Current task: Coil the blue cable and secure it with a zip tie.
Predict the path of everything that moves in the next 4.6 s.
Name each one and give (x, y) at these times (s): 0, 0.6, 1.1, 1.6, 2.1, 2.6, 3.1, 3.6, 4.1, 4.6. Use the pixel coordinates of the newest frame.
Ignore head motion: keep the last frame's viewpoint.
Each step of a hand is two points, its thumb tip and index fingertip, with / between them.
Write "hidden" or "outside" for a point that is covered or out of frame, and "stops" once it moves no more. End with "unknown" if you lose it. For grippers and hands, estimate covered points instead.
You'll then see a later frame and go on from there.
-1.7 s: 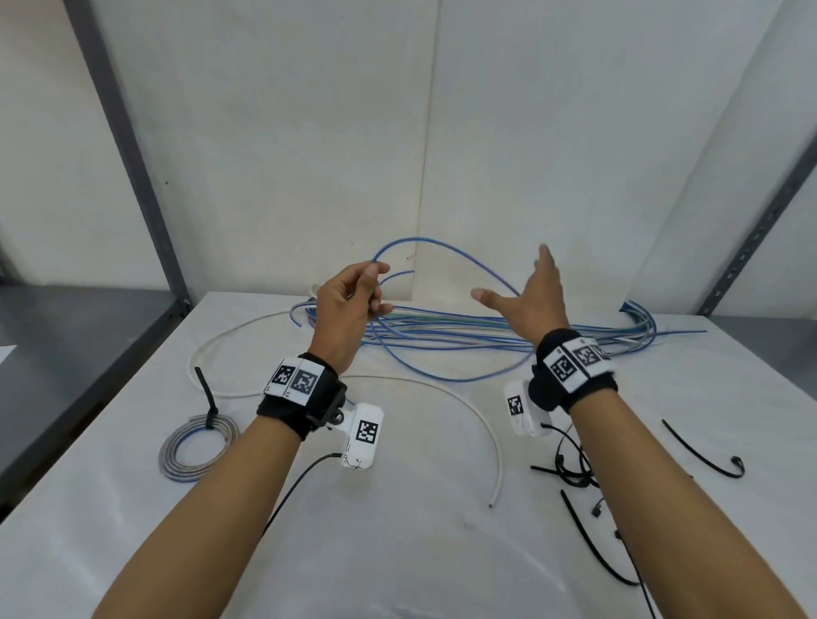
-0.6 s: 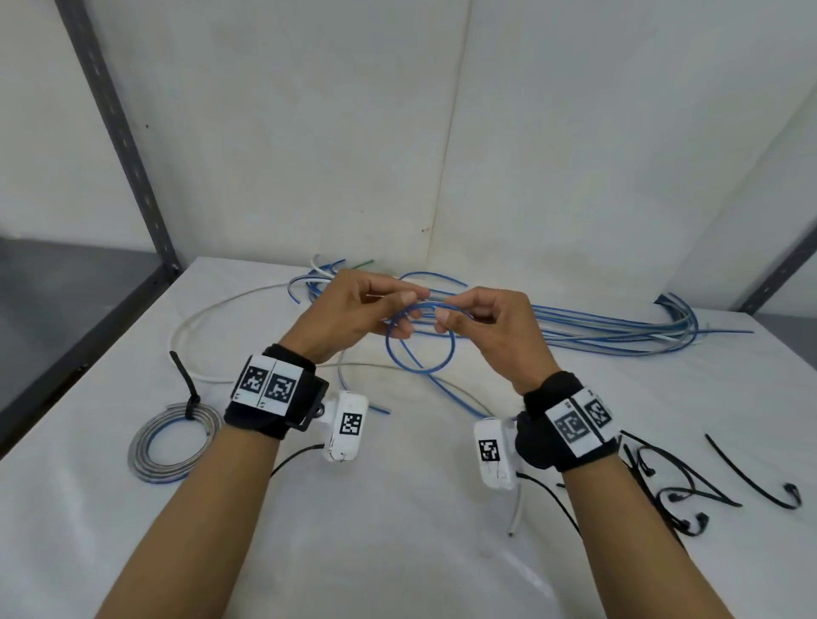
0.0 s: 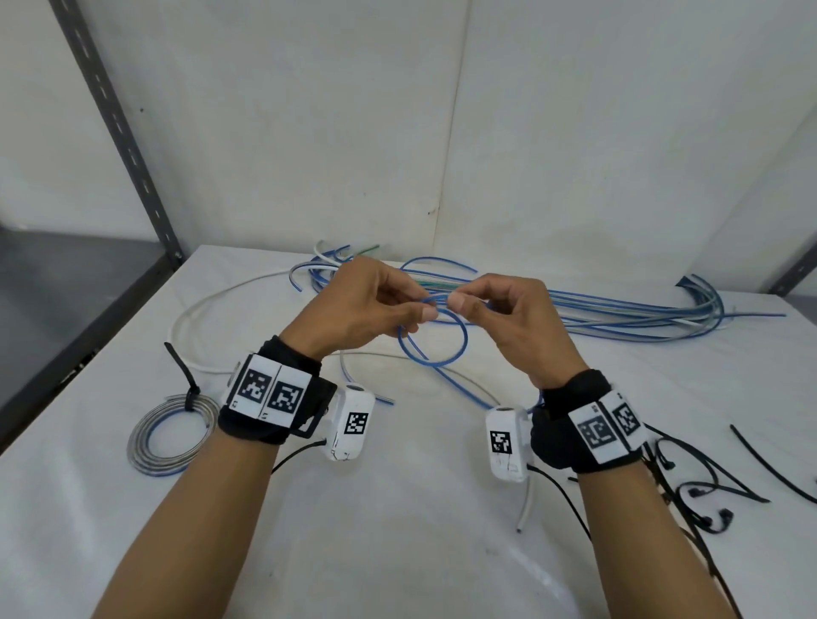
blue cable: (433, 334) (439, 282) (436, 293) (438, 315) (425, 276) (423, 274) (439, 330) (429, 300) (436, 286) (437, 296)
left hand: (432, 310)/(429, 307) (421, 254)/(425, 256) (416, 236)/(411, 280) (432, 266)/(427, 305) (396, 238)/(400, 264) (394, 229)/(390, 262) (447, 284)/(433, 313) (432, 254)/(422, 274) (428, 251)/(432, 275) (426, 239)/(431, 294)
right hand: (454, 292)/(453, 297) (467, 273)/(470, 265) (476, 274)/(472, 265) (455, 301)/(453, 289) (469, 270)/(465, 267) (466, 269)/(462, 262) (451, 295)/(446, 295) (456, 283)/(466, 277) (475, 275)/(474, 261) (473, 280)/(471, 276)

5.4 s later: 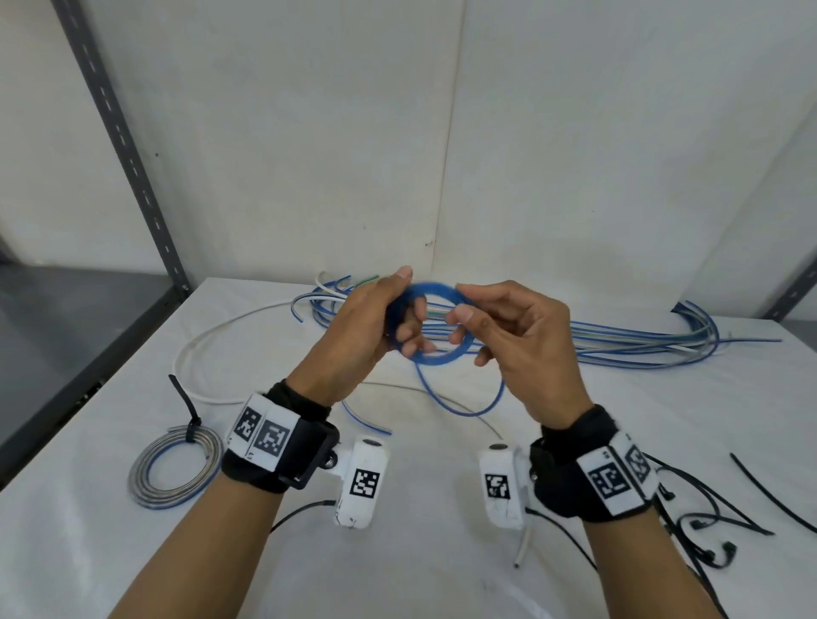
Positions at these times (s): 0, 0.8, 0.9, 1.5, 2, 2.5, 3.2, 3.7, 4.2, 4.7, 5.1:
blue cable: (433, 324) (428, 336) (433, 348) (422, 316) (414, 316) (431, 337) (422, 351) (412, 318) (415, 333) (421, 336) (416, 310)
left hand: (416, 274)/(423, 324) (409, 284)/(415, 324) (423, 286)/(416, 333) (391, 263)/(402, 307) (385, 254)/(387, 303) (425, 313)/(432, 319) (424, 284)/(426, 336) (392, 262)/(393, 300) (394, 278)/(395, 312) (401, 279)/(415, 324) (384, 254)/(386, 298)
right hand: (458, 316)/(455, 301) (460, 316)/(453, 298) (459, 323)/(451, 305) (459, 303)/(454, 286) (459, 306)/(459, 298) (466, 312)/(464, 303) (450, 328)/(440, 302) (448, 314)/(446, 289) (457, 312)/(450, 297) (459, 314)/(452, 293) (468, 299)/(467, 298)

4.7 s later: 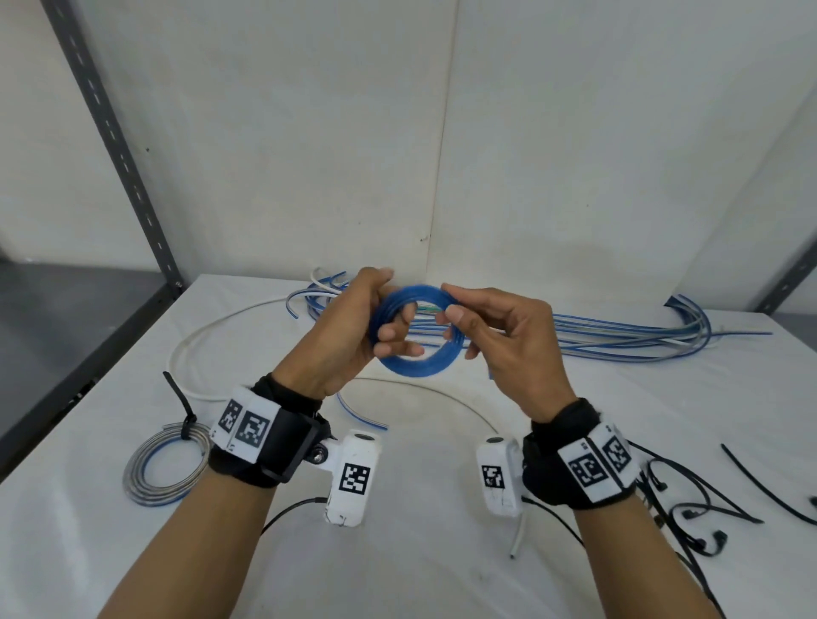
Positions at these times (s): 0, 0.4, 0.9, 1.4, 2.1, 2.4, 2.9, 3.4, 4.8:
blue cable: (416, 331) (410, 305) (407, 298) (424, 350) (427, 358) (464, 378) (476, 392) (489, 424) (452, 381)
left hand: (396, 274)/(410, 319) (378, 249)/(381, 293) (366, 255)/(378, 292) (416, 292)/(419, 338) (429, 305)/(429, 345) (469, 343)/(463, 362) (477, 323)/(477, 371) (494, 367)/(490, 402) (445, 326)/(444, 356)
right hand: (454, 309)/(446, 288) (462, 293)/(461, 292) (444, 300)/(453, 293) (444, 323)/(438, 306) (447, 344)/(452, 326) (486, 357)/(489, 341) (494, 357)/(499, 351) (526, 394)/(537, 408) (468, 342)/(475, 343)

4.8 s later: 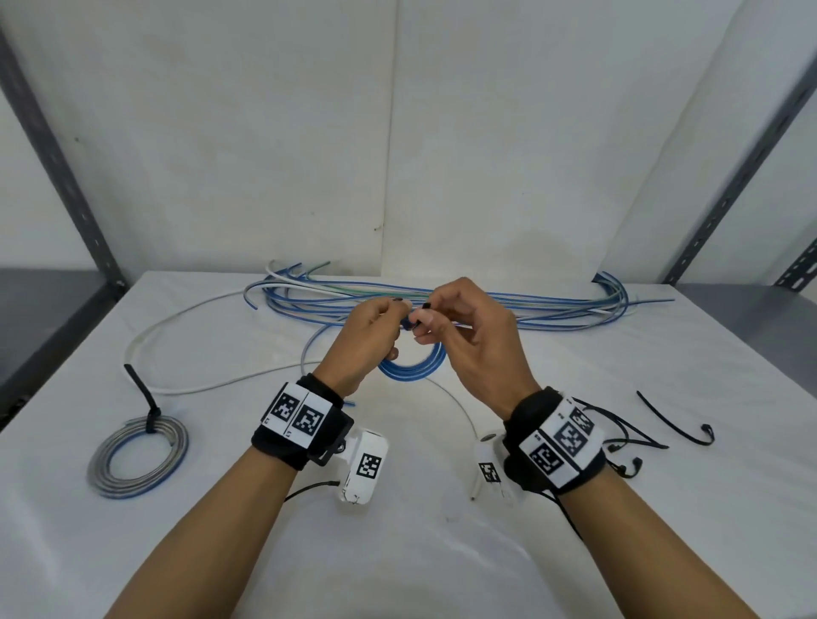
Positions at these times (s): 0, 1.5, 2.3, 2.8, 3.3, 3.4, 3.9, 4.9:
blue cable: (412, 351) (414, 339) (421, 356) (389, 346) (249, 407) (194, 405) (116, 470) (110, 476)
black zip tie: (421, 310) (416, 325) (437, 294) (396, 289) (254, 326) (185, 337) (107, 412) (105, 405)
left hand: (403, 303)/(405, 328) (410, 301)/(403, 318) (429, 307)/(411, 327) (390, 296)/(401, 304) (223, 359)/(234, 369) (173, 365)/(186, 374) (90, 464)/(81, 450) (312, 340)/(311, 323)
right hand: (425, 312)/(431, 313) (426, 294)/(423, 298) (457, 251)/(451, 251) (418, 240)/(412, 235) (232, 294)/(250, 274) (210, 360)/(223, 343) (151, 450)/(167, 444) (339, 373)/(356, 374)

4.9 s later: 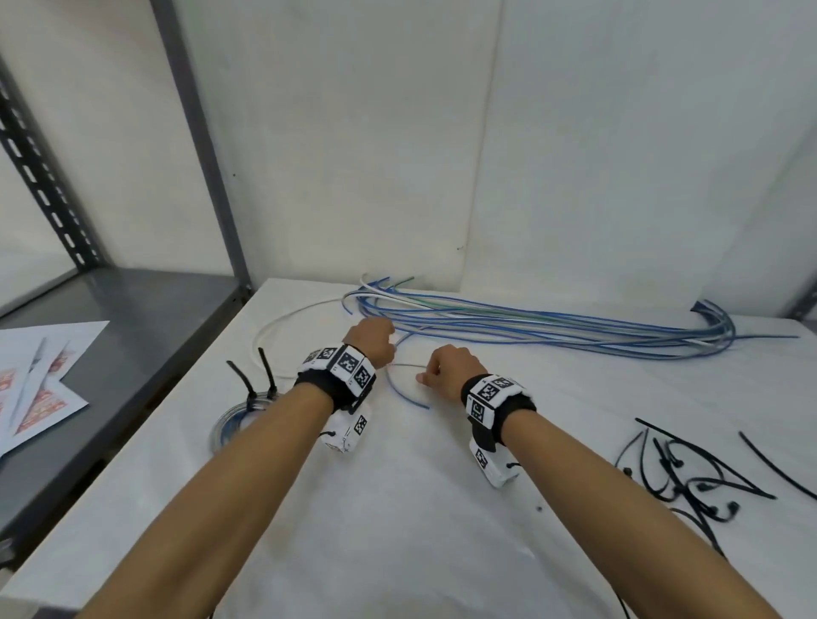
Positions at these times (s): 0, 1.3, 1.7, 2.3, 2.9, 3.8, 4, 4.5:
blue cable: hidden (535, 136) (471, 232) (469, 319) (461, 331) (462, 342) (448, 301) (461, 312)
left hand: (397, 344)/(397, 330) (437, 200)/(437, 220) (401, 236)/(403, 252) (446, 302)/(445, 309) (458, 319)/(456, 318) (461, 291)/(456, 332) (426, 258)/(418, 288) (447, 270)/(446, 302)
right hand: (419, 376)/(433, 379) (596, 207)/(564, 230) (511, 275)/(498, 292) (488, 309)/(473, 305) (480, 312)/(481, 305) (469, 314)/(461, 312) (485, 292)/(481, 290) (482, 298)/(481, 295)

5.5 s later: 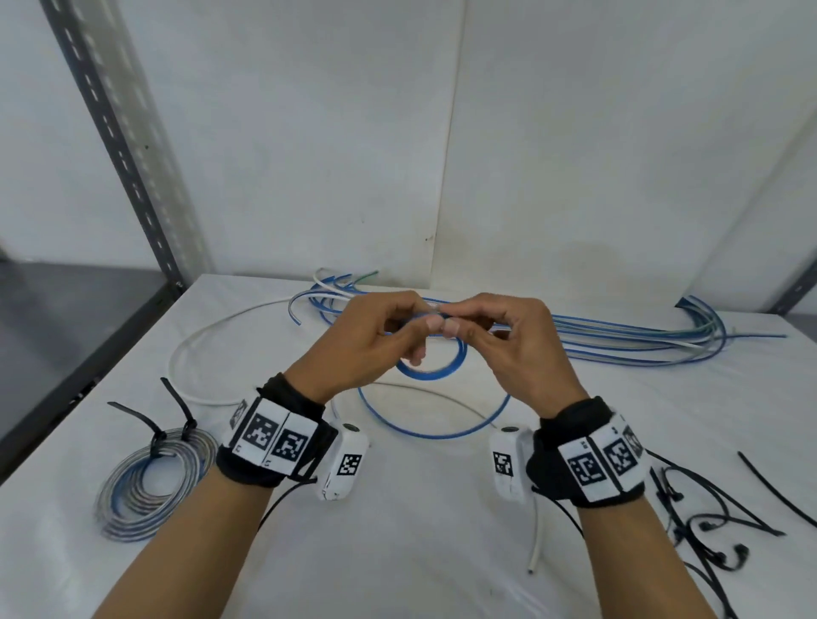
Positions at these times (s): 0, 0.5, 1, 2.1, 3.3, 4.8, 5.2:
blue cable: (431, 350) (422, 300) (429, 353) (412, 301) (407, 292) (422, 325) (424, 350)
left hand: (439, 317)/(436, 333) (397, 271)/(415, 279) (435, 305)/(435, 346) (376, 248)/(377, 295) (359, 249)/(371, 289) (407, 297)/(415, 300) (417, 293)/(425, 324)
right hand: (450, 324)/(441, 314) (462, 292)/(462, 287) (447, 316)/(438, 311) (454, 296)/(445, 275) (450, 291)/(456, 261) (464, 302)/(459, 296) (444, 320)/(431, 302)

